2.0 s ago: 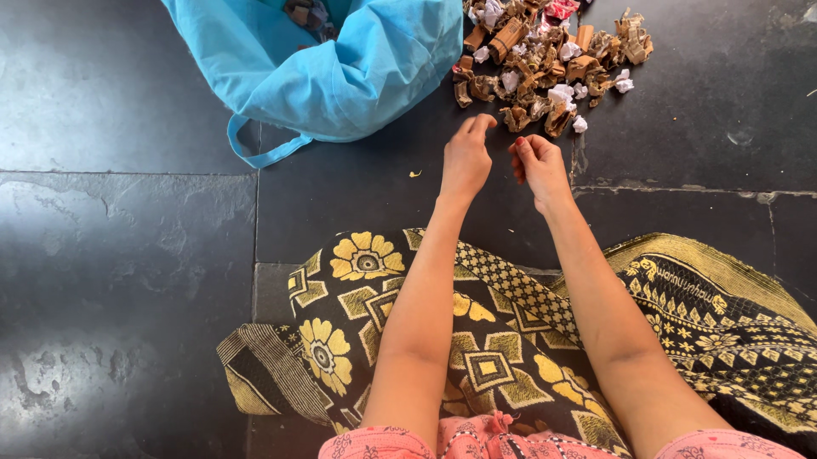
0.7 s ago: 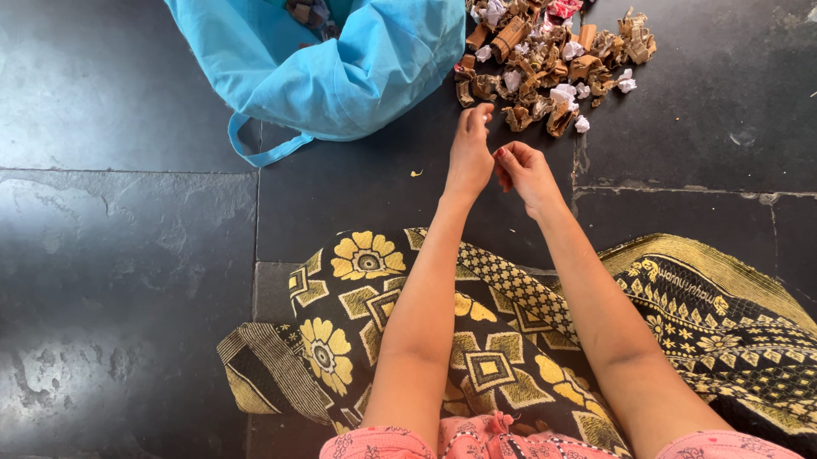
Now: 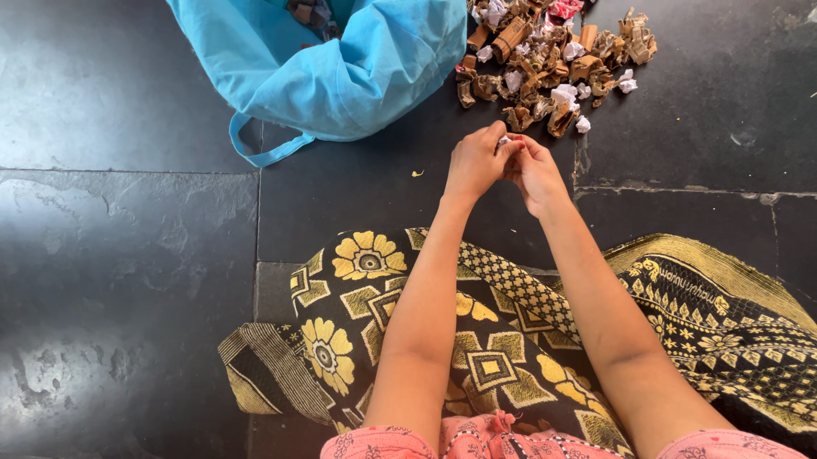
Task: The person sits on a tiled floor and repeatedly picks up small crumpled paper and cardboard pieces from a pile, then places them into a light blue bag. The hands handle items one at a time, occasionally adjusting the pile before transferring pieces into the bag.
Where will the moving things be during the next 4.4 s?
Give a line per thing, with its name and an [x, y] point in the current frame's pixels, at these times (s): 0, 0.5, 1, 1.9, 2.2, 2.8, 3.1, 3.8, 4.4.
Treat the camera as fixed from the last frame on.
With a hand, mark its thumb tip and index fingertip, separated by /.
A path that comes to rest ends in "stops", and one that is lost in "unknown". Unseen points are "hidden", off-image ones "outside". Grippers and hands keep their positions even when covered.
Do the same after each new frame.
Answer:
small crumpled white paper ball: [503, 142] [519, 160] hidden hidden hidden hidden hidden hidden hidden
small crumpled white paper ball: [583, 124] [583, 124] hidden hidden [562, 157] [520, 141] [493, 131] hidden hidden
left hand: [519, 141]/[500, 140] [521, 138]/[498, 127] [511, 140]/[500, 141] [507, 148]/[503, 148] [511, 148]/[508, 143] [502, 142]/[507, 135] [491, 140]/[492, 124] [485, 125]/[480, 125] [482, 120]/[482, 120]
right hand: [517, 140]/[501, 139] [535, 136]/[519, 141] [510, 6]/[510, 10] [577, 146]/[583, 119] [558, 156]/[561, 149] [518, 146]/[532, 107] [522, 141]/[521, 124] [520, 140]/[515, 133] [516, 141]/[510, 135]

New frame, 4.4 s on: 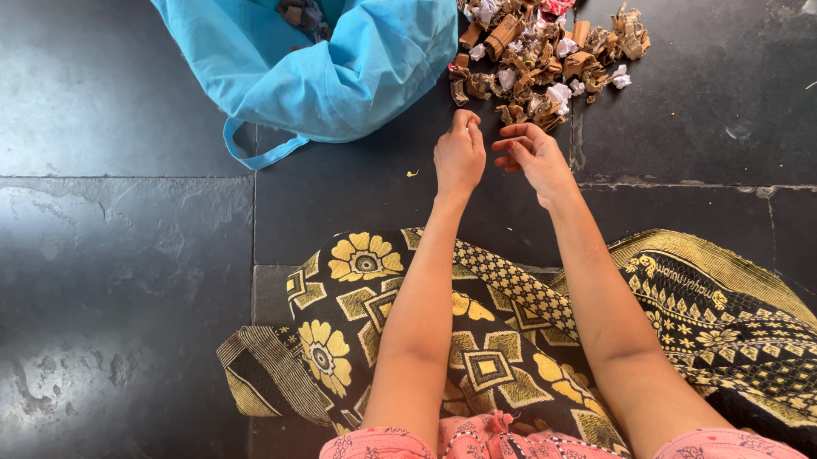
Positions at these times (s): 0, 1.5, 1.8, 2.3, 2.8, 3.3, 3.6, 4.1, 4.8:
small crumpled white paper ball: hidden [488, 124] [485, 128] [492, 137] [499, 146] [500, 140] [500, 140] [508, 140] hidden
left hand: [474, 120]/[474, 119] [494, 126]/[487, 118] [498, 123]/[484, 129] [502, 124]/[498, 151] [502, 126]/[485, 138] [520, 140]/[497, 137] [513, 137]/[505, 147] [507, 148]/[506, 124] [515, 140]/[500, 117]
right hand: [509, 140]/[502, 134] [504, 144]/[497, 138] [501, 142]/[496, 139] [498, 144]/[493, 141] [503, 139]/[495, 132] [507, 132]/[503, 130] [511, 131]/[511, 133] [520, 125]/[510, 119] outside

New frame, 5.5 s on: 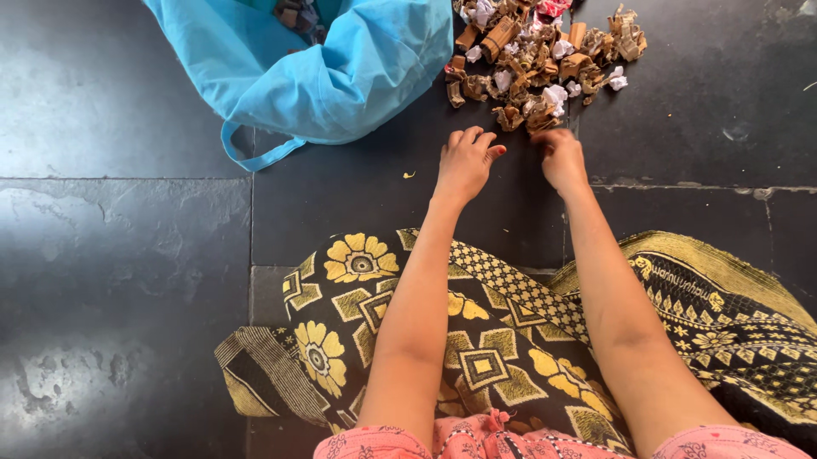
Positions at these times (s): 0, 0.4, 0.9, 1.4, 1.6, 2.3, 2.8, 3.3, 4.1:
crumpled brown cardboard piece: [541, 121] [540, 125] [514, 173] [513, 167] [512, 153] [487, 126] [474, 136] [454, 132] [447, 132]
left hand: [503, 150]/[492, 136] [502, 150]/[494, 138] [497, 152]/[494, 139] [494, 152]/[491, 139] [500, 148]/[493, 132] [489, 126]/[498, 112] [470, 113]/[477, 118] [472, 109]/[471, 141] [464, 120]/[460, 120]
right hand: [551, 149]/[533, 135] [559, 149]/[556, 123] [543, 147]/[547, 145] [520, 165]/[517, 157] [525, 152]/[528, 134] [501, 147]/[492, 124] [488, 157]/[472, 149] [486, 158]/[479, 156] [482, 164]/[473, 159]

